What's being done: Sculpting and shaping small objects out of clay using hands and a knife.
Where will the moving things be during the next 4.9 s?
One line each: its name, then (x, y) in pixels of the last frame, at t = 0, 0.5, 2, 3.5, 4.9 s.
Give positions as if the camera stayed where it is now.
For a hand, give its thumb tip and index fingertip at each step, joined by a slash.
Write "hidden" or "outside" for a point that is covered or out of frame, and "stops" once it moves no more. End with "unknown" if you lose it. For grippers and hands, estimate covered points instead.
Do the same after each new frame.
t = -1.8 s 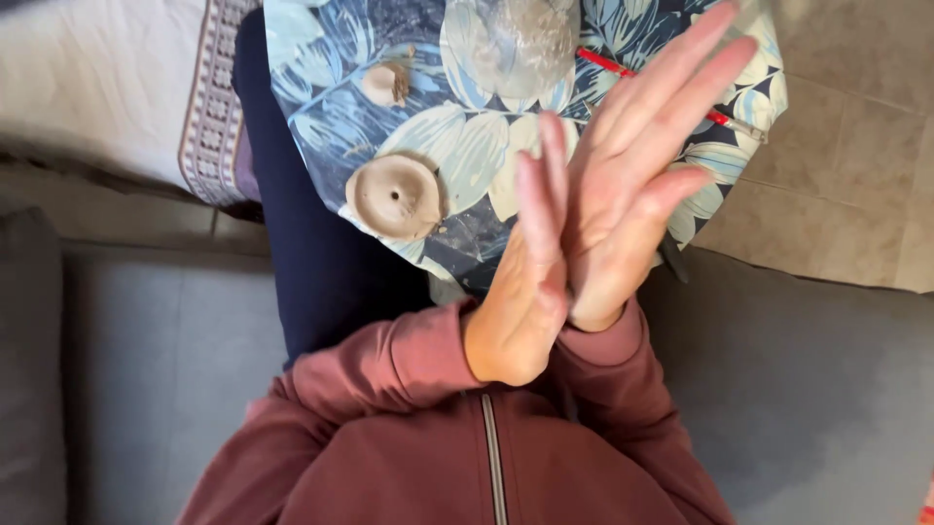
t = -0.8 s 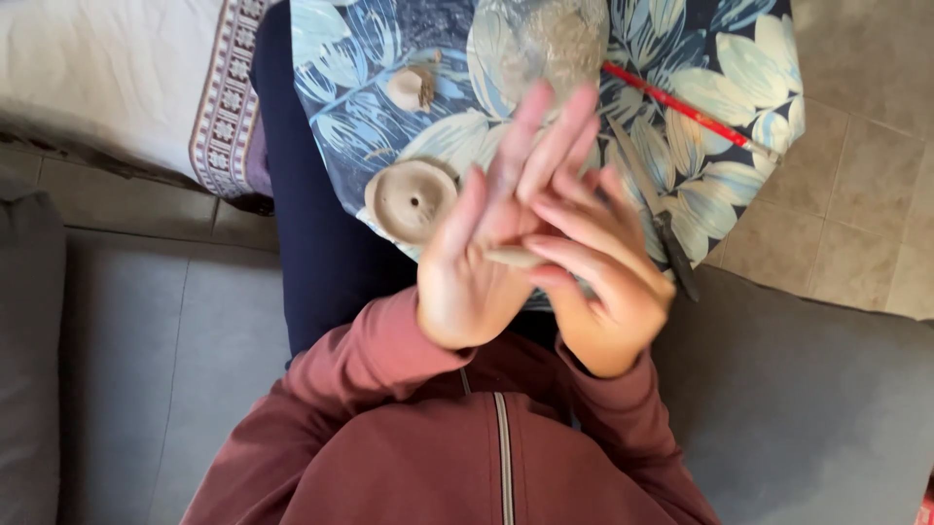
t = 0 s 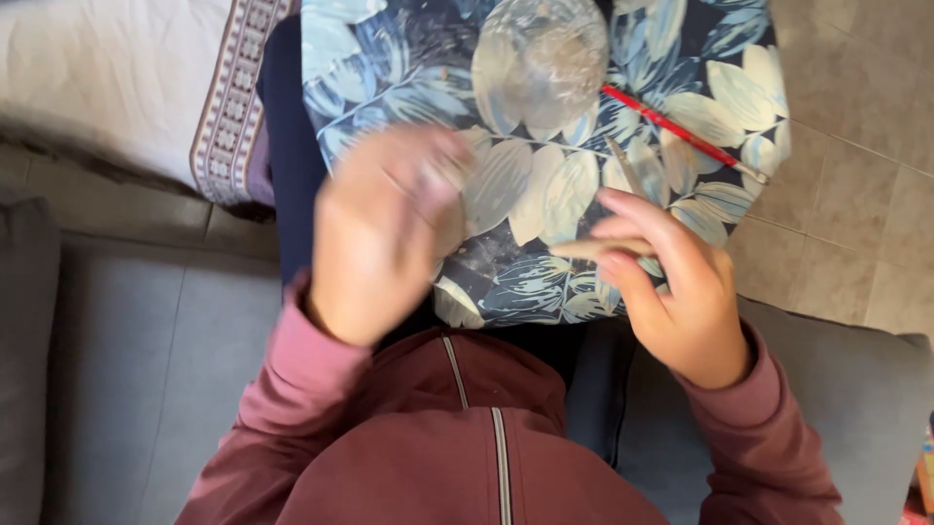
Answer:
rolled clay coil: (595, 249) (602, 321) hidden hidden hidden
small clay lump: (445, 172) (585, 273) (588, 345) (577, 224) (599, 210)
black-handled knife: (628, 175) (628, 175) (628, 175) (628, 175) (601, 263)
left hand: (439, 172)/(461, 151) (570, 268)/(597, 222) (602, 394)/(549, 348) (462, 258)/(457, 203) (472, 294)/(460, 195)
right hand: (604, 261)/(605, 199) (569, 273)/(597, 248) (558, 322)/(555, 275) (573, 232)/(569, 192) (612, 309)/(571, 279)

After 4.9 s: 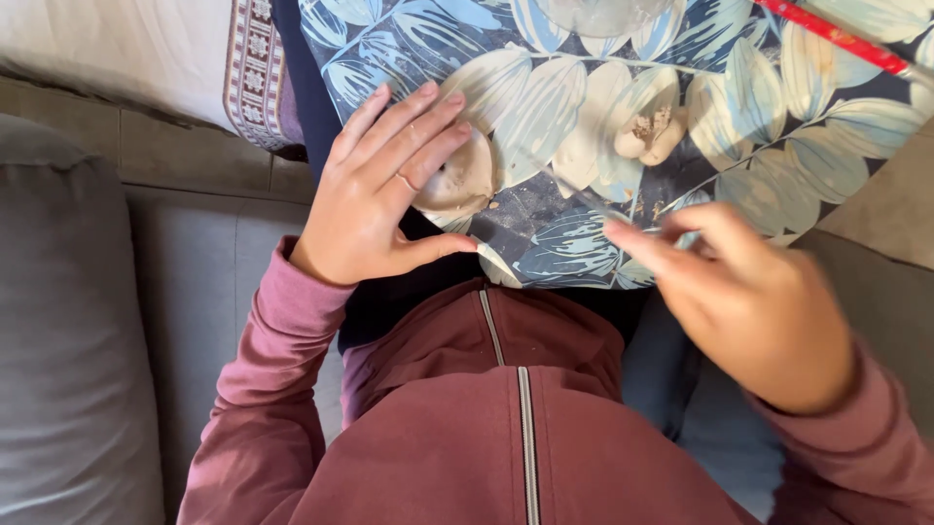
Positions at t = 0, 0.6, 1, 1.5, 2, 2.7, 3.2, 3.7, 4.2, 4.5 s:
black-handled knife: (628, 222) (617, 218) (607, 213) (610, 209) (608, 209) (612, 210) (607, 208) (605, 195) (604, 192) (590, 189)
left hand: (492, 246)/(469, 128) (494, 239)/(478, 130) (489, 238)/(474, 134) (500, 237)/(474, 132) (506, 194)/(491, 145) (498, 189)/(482, 161) (498, 193)/(485, 161) (495, 190)/(484, 159) (484, 223)/(436, 104) (488, 224)/(443, 104)
right hand: (670, 260)/(613, 226) (655, 246)/(606, 214) (635, 241)/(591, 208) (641, 237)/(589, 208) (634, 241)/(585, 212) (638, 241)/(593, 214) (636, 242)/(588, 209) (628, 220)/(580, 194) (639, 213)/(575, 186) (639, 205)/(563, 175)

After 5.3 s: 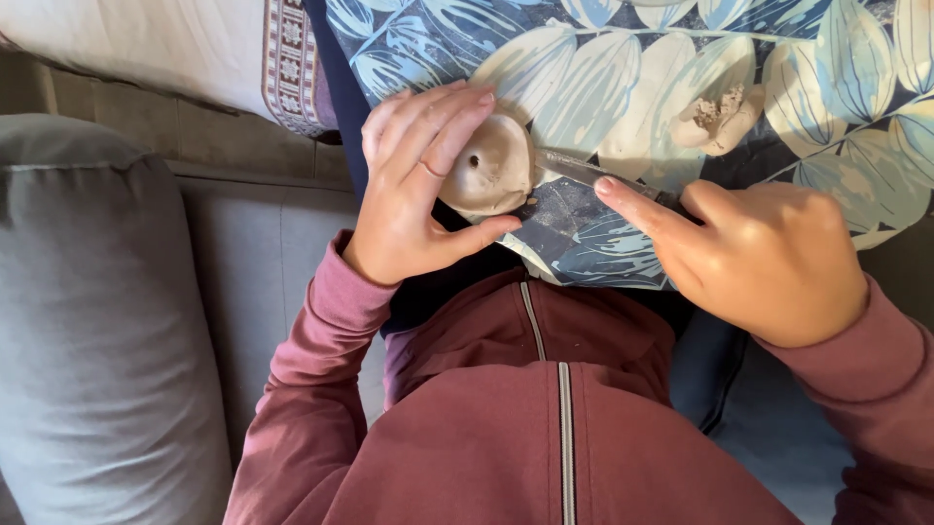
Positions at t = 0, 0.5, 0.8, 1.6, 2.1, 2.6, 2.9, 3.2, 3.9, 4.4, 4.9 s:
black-handled knife: (620, 181) (620, 176) (624, 176) (621, 178) (629, 171) (633, 139) (579, 161) (601, 177) (658, 219) stops
left hand: (529, 223)/(490, 107) (533, 221)/(488, 106) (551, 243)/(498, 84) (557, 163)/(514, 114) (511, 90)/(499, 90) (451, 108)/(448, 99) (438, 127)/(433, 113) (352, 120)/(459, 130) (372, 113)/(457, 106) (427, 166)/(446, 118) (459, 116)/(460, 106)
right hand: (680, 195)/(616, 169) (675, 184)/(607, 161) (688, 182)/(610, 164) (688, 185)/(615, 166) (679, 176)/(622, 161) (678, 162)/(636, 132) (620, 201)/(575, 156) (495, 190)/(422, 145) (537, 204)/(465, 136) (508, 217)/(464, 135) (484, 153)/(474, 120)

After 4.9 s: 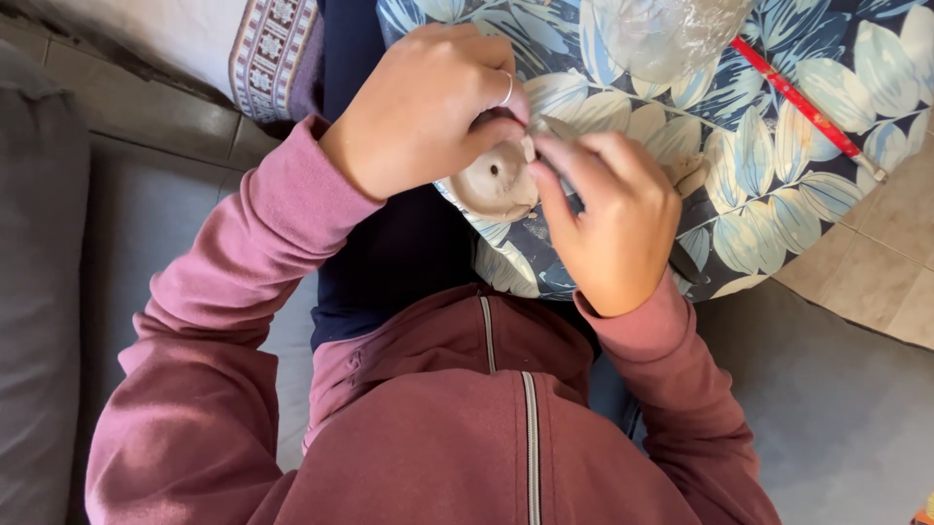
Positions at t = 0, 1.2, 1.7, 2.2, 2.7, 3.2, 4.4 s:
small clay lump: (687, 175) (687, 175) (689, 180) (691, 184) (672, 212) (750, 157) (726, 98)
left hand: (511, 127)/(515, 118) (546, 101)/(521, 143) (519, 116)/(550, 137) (574, 156)/(578, 128) (645, 244)/(685, 195) (527, 130)/(507, 101) (559, 273)/(568, 263)
right hand: (535, 165)/(538, 133) (540, 199)/(507, 142) (629, 221)/(632, 166) (676, 198)/(689, 177) (683, 216)/(680, 214) (727, 166)/(745, 147) (717, 232)/(730, 240)

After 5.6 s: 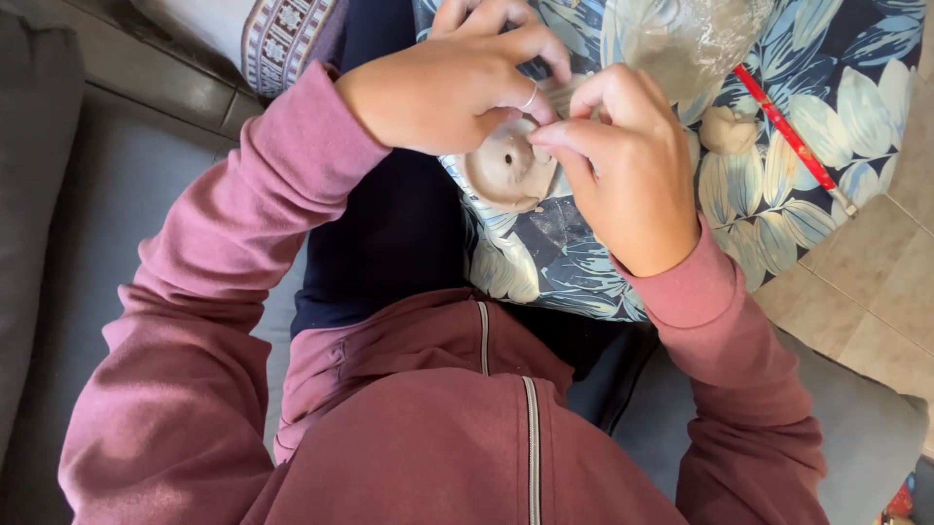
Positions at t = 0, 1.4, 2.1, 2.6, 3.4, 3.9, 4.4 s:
left hand: (511, 126)/(536, 129) (524, 115)/(546, 131) (493, 143)/(556, 154) (513, 184)/(518, 164) (507, 213)/(577, 101) (508, 225)/(587, 135) (488, 242)/(546, 76)
right hand: (550, 137)/(538, 137) (580, 207)/(541, 158) (556, 247)/(537, 172) (577, 236)/(551, 183) (568, 229)/(544, 171) (562, 231)/(541, 174) (533, 179)/(494, 141)

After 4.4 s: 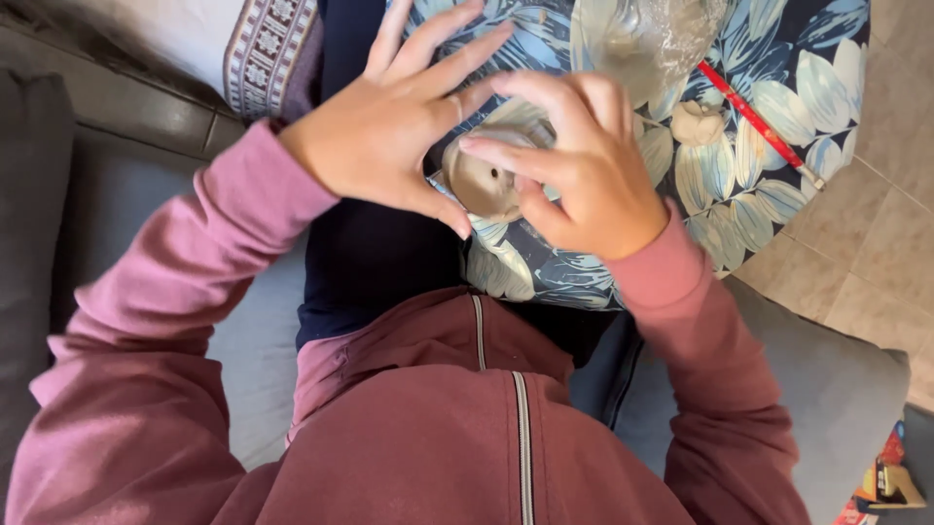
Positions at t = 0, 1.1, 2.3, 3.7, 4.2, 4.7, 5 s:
left hand: (468, 243)/(510, 74) (471, 243)/(533, 131) (465, 76)/(508, 73) (326, 190)/(308, 131) (527, 166)/(538, 134) (542, 172)/(552, 178) (508, 205)/(571, 119)
right hand: (506, 178)/(463, 143) (552, 176)/(510, 131) (556, 158)/(570, 158) (601, 234)/(610, 222) (577, 185)/(576, 186) (589, 256)/(560, 196) (591, 272)/(554, 226)

